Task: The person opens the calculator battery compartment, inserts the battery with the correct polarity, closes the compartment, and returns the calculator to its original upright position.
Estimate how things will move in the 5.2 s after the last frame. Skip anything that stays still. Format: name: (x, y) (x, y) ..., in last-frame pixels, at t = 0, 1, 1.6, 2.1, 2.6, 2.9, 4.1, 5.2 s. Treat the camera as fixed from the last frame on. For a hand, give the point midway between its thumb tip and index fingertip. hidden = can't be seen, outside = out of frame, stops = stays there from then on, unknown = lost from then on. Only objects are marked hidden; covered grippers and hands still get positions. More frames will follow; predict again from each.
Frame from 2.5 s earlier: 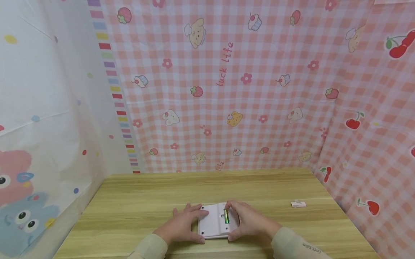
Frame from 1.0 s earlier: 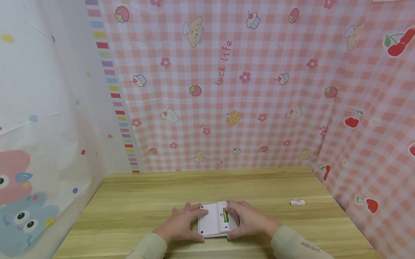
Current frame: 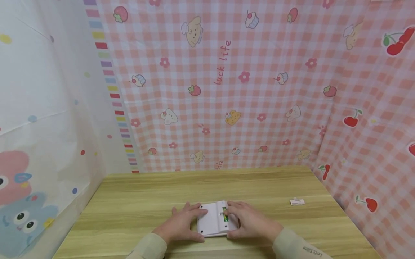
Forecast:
right hand: (223, 220) (222, 213) (223, 211) (226, 206) (237, 195) (250, 185) (287, 177) (289, 191)

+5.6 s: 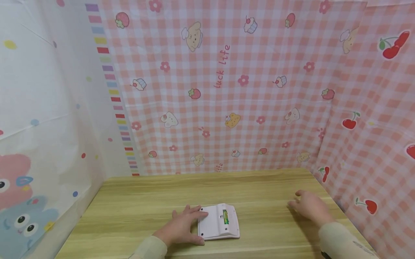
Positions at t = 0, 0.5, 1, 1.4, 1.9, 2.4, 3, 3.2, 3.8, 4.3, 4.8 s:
right hand: (287, 195) (286, 194) (286, 195) (287, 197) (288, 198) (287, 198) (287, 194) (287, 194) (287, 194) (281, 190) (279, 188)

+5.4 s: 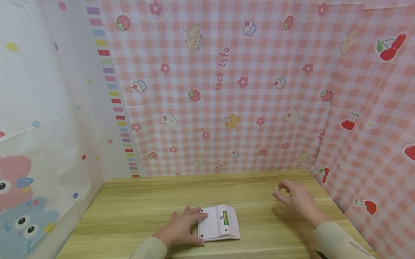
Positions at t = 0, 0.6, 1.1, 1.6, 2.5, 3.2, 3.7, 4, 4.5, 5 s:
small white battery cover: (278, 189) (267, 190) (259, 193) (253, 198) (241, 208) (233, 216) (231, 217) (230, 217) stops
right hand: (272, 188) (262, 190) (255, 192) (250, 196) (239, 206) (230, 211) (227, 213) (226, 214) stops

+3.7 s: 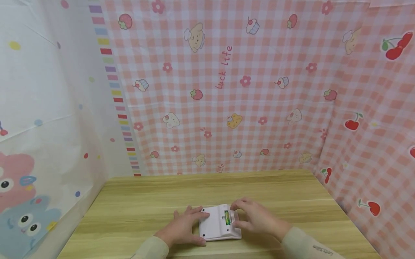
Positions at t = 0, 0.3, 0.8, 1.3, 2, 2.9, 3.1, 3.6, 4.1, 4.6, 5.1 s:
right hand: (229, 213) (228, 214) (227, 213) (226, 214) (224, 215) (224, 216) stops

